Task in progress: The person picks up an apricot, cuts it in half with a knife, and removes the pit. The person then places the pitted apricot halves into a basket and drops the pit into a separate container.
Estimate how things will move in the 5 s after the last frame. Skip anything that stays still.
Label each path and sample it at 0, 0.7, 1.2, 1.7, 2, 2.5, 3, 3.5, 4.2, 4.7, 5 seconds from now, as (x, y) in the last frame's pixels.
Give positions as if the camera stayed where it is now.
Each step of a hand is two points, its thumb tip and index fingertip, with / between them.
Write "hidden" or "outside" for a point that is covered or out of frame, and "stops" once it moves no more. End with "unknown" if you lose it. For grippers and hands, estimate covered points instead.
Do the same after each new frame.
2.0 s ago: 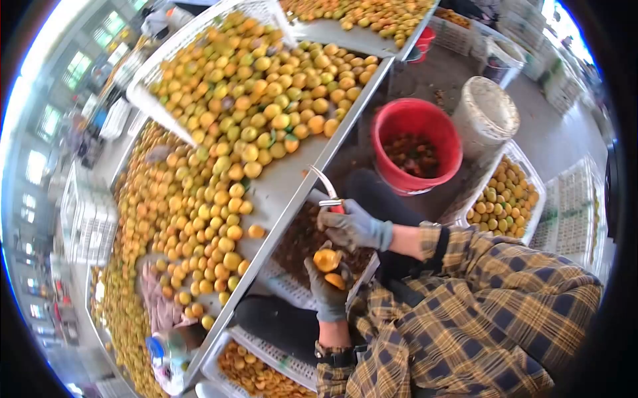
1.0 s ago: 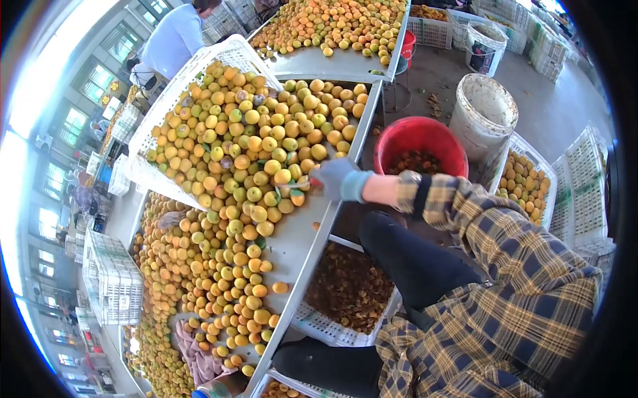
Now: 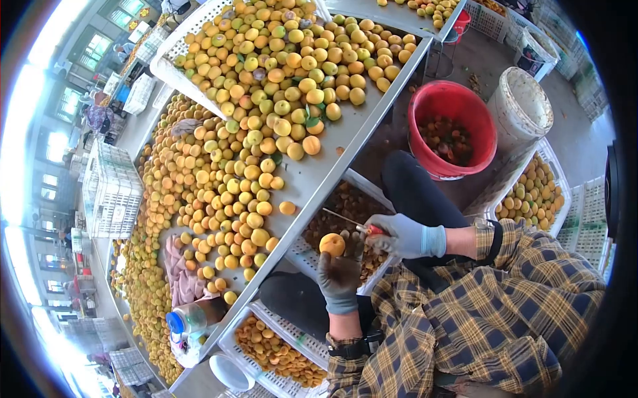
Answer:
red-handled curved knife: (359, 225) (359, 243) (356, 241) (356, 244) (360, 243) (358, 246) (358, 252) (359, 246) (361, 251) (353, 256) (346, 255)
orange apricot: (332, 245) (344, 246) (344, 239) (342, 242) (348, 239) (347, 243) (348, 249) (346, 242) (339, 245) (347, 251) (353, 255)
left hand: (323, 255)/(334, 234) (335, 254)/(346, 234) (325, 244)/(349, 229) (327, 245)/(344, 234) (335, 241)/(352, 233) (337, 244)/(355, 236) (329, 249)/(345, 240) (340, 243)/(351, 236) (320, 248)/(342, 237) (340, 241)/(363, 238) (335, 248)/(354, 244)
right hand: (366, 244)/(369, 236) (363, 253)/(371, 251) (359, 251)/(366, 251) (359, 255)/(368, 253) (364, 253)/(372, 252) (367, 255)/(374, 248) (361, 261)/(368, 260) (363, 255)/(371, 252) (367, 261)/(373, 250) (373, 266)/(358, 240) (357, 266)/(348, 245)

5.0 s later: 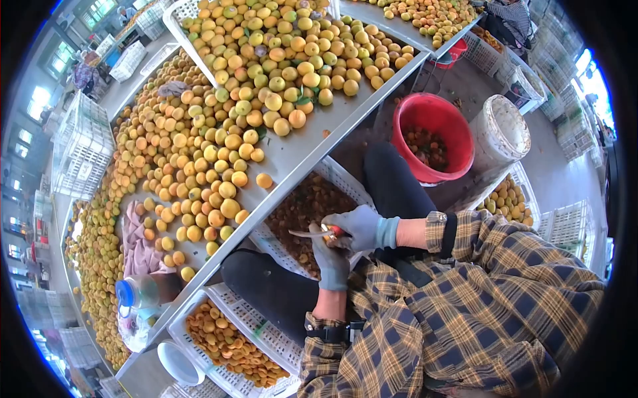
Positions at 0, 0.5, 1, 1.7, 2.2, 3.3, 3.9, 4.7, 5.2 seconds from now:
red-handled curved knife: (323, 233) (353, 178) (302, 191) (355, 180) (350, 170) (363, 172) (296, 114) (341, 182) (355, 232)
orange apricot: (330, 235) (323, 227) (329, 238) (346, 231) (343, 236) (335, 232) hidden hidden hidden
orange apricot: hidden hidden hidden hidden hidden hidden hidden (317, 217) (329, 226)
left hand: (312, 226)/(331, 224) (311, 225)/(325, 213) (323, 227)/(321, 210) (361, 227)/(338, 215) (358, 235)/(340, 225) (319, 216)/(335, 211) (207, 306)/(201, 302) (320, 224)/(305, 201) (320, 233)/(327, 212)
right hand: (334, 246)/(326, 224) (350, 180)/(342, 198) (295, 211)/(285, 212) (333, 193)/(332, 201) (333, 180)/(337, 193) (339, 196)/(339, 203) (309, 125)/(307, 114) (346, 203)/(344, 181) (363, 242)/(362, 236)

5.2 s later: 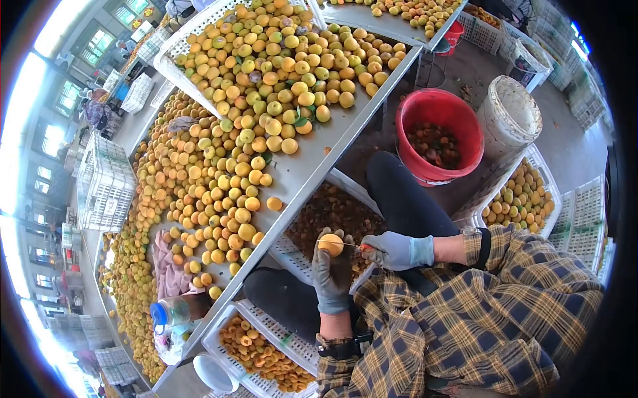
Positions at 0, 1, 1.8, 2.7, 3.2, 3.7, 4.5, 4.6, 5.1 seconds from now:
red-handled curved knife: (357, 247) (343, 245) (343, 242) (349, 252) (348, 251) (334, 254) (335, 257) (333, 254) (331, 212)
orange apricot: (330, 245) (323, 244) (332, 240) (334, 248) (328, 246) (344, 255) (336, 257) (333, 256) (318, 253)
left hand: (321, 252)/(328, 231) (312, 243)/(328, 236) (317, 241)/(337, 236) (340, 245)/(330, 241) (309, 247)/(323, 237) (353, 251)/(334, 237) (332, 254)/(331, 244) (328, 256)/(335, 247) (300, 254)/(322, 243)
right hand: (365, 257)/(365, 250) (348, 255)/(356, 254) (346, 251)/(355, 248) (356, 259)/(363, 252) (351, 261)/(357, 255) (354, 261)/(344, 242) (340, 265)/(336, 249) (336, 266)/(336, 251) (328, 220)/(326, 226)

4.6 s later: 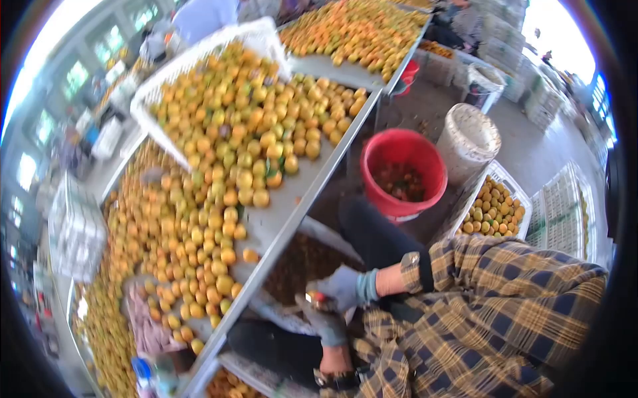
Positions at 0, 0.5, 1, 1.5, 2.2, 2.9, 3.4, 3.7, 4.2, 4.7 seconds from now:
red-handled curved knife: (315, 298) (308, 257) (295, 250) (316, 254) (315, 253) (318, 250) (310, 286) (335, 229) (330, 251) (329, 255)
orange apricot: (315, 299) (300, 298) (313, 294) (325, 296) (323, 293) (334, 296) (329, 291) (326, 289) (330, 293) (337, 294)
left hand: (310, 300)/(315, 291) (281, 301)/(302, 289) (296, 295)/(309, 282) (339, 288)/(316, 283) (319, 293)/(318, 288) (334, 294)/(329, 278) (316, 291)/(322, 277) (309, 282)/(328, 275) (348, 288)/(319, 282) (349, 295)/(336, 278)
right hand: (320, 308)/(318, 294) (306, 264)/(304, 271) (286, 272)/(280, 277) (300, 268)/(300, 276) (302, 272)/(297, 273) (304, 273)/(309, 277) (304, 308)/(306, 305) (314, 240)/(318, 254) (309, 264)/(312, 272) (310, 267)/(314, 275)

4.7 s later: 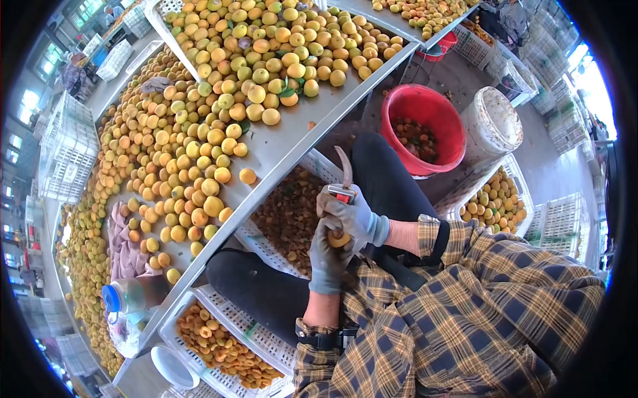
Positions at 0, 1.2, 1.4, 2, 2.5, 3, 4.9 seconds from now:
red-handled curved knife: (344, 189) (355, 183) (345, 196) (338, 183) (341, 170) (327, 191) (348, 62)
orange apricot: (338, 238) (330, 228) (329, 230) (330, 236) (322, 232) (315, 221) hidden
left hand: (350, 242)/(340, 220) (311, 224)/(324, 211) (314, 224)/(324, 210) (342, 231)/(321, 222) (305, 224)/(320, 216) (306, 222)/(318, 205) (221, 226)/(217, 219)
right hand: (320, 198)/(321, 209) (331, 187)/(326, 199) (320, 201)/(317, 210) (317, 192)/(314, 200) (323, 186)/(322, 194) (322, 213)/(315, 215) (354, 78)/(354, 75)

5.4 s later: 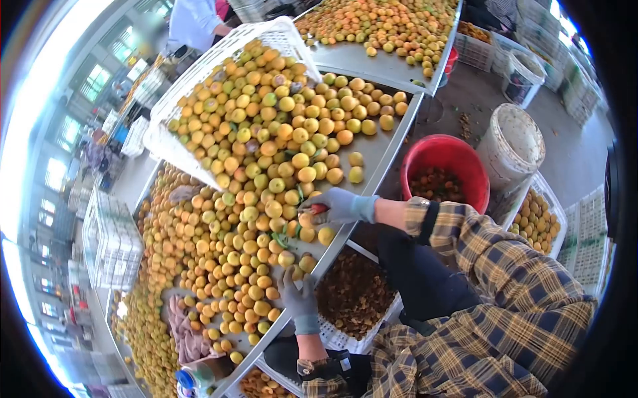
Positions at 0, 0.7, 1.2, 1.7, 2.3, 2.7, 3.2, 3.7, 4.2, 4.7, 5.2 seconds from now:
red-handled curved knife: (312, 209) (394, 258) (450, 221) (468, 212) (460, 206) (385, 272) (356, 318) (350, 314) (355, 309) stops
blemished yellow apricot: hidden (372, 265) (446, 206) (465, 202) (430, 214) (354, 283) (337, 321) (335, 316) (344, 309) (342, 310) (347, 309)
left hand: (306, 277)/(288, 269) (377, 275)/(364, 251) (450, 215)/(442, 199) (468, 206)/(464, 203) (432, 221)/(426, 202) (341, 289)/(355, 272) (333, 328)/(336, 306) (322, 321)/(340, 308) (328, 314)/(351, 299) (327, 312)/(345, 299) (336, 311)/(350, 303)
right hand: (316, 227)/(306, 211) (402, 271)/(401, 260) (460, 233)/(457, 220) (475, 224)/(474, 212) (462, 215)/(457, 222) (395, 282)/(390, 286) (364, 328)/(368, 320) (354, 323)/(361, 318) (359, 319)/(367, 315) stops

